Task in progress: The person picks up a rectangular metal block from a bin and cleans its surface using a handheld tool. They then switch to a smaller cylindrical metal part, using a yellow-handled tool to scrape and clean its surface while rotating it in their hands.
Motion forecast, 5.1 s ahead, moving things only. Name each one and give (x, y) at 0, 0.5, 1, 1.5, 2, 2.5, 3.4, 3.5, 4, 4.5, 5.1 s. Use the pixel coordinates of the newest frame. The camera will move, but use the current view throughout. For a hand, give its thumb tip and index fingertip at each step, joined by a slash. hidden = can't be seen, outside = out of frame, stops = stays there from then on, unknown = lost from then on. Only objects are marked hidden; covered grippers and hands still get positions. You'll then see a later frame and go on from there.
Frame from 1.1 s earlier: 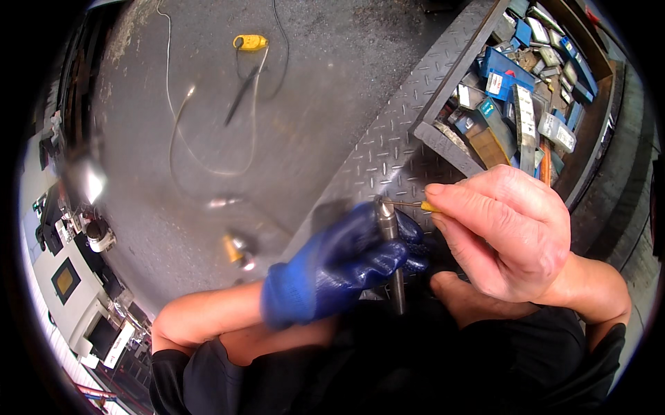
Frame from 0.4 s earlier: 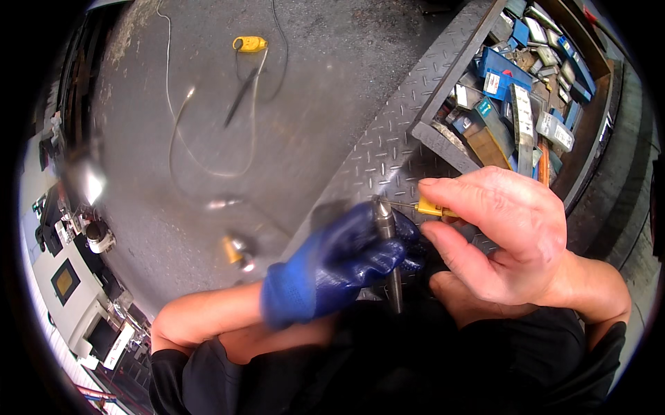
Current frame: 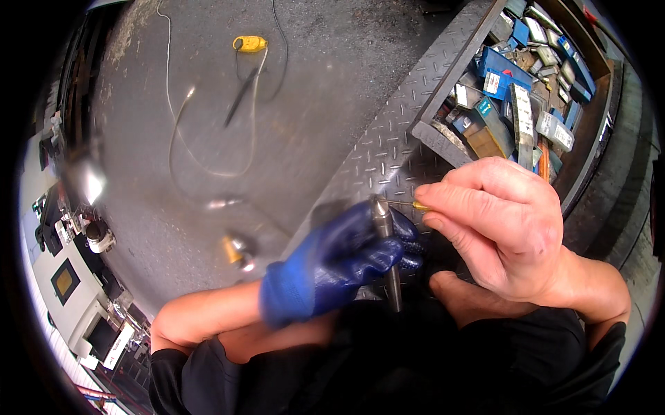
small yellow-handled key wrench: (418, 205) (423, 210) (421, 203) (416, 210) (420, 210) (419, 211) (424, 190) (419, 206) (420, 196) (417, 205) (419, 206)
right hand: (440, 217)/(433, 190) (437, 230)/(428, 195) (432, 218)/(425, 190) (427, 224)/(424, 195) (437, 222)/(416, 192) (430, 226)/(414, 193) (434, 208)/(414, 174) (434, 219)/(413, 181) (426, 214)/(412, 182) (429, 215)/(411, 184) (424, 224)/(416, 184)

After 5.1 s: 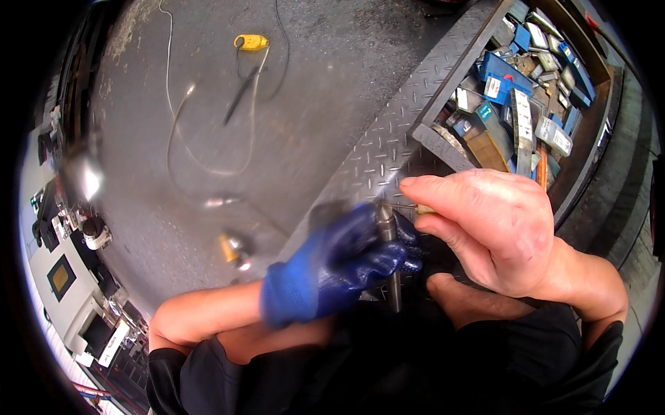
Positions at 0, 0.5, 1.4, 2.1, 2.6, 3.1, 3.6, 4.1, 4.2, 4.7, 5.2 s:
cylindrical metal boring bar: (392, 254) (390, 255) (377, 234) (373, 228) (376, 244) (378, 261) (370, 236) (367, 226) (367, 224) (364, 219) hidden
small yellow-handled key wrench: (420, 209) (418, 208) (406, 200) (399, 197) (407, 196) (407, 204) (403, 202) (399, 199) (396, 199) (393, 198) (388, 197)
left hand: (396, 261)/(405, 212) (398, 260)/(406, 219) (386, 241)/(382, 218) (385, 231)/(376, 207) (391, 243)/(384, 223) (396, 268)/(402, 224) (382, 241)/(374, 219) (380, 237)/(363, 214) (379, 236)/(361, 212) (376, 234)/(353, 210) unknown
right hand: (424, 226)/(417, 186) (421, 223)/(429, 199) (416, 204)/(424, 210) (411, 198)/(409, 219) (436, 209)/(424, 185) (432, 217)/(424, 195) (422, 220)/(431, 221) (418, 208)/(419, 205) (414, 205)/(413, 205) (403, 206)/(404, 219) (396, 201)/(396, 224)

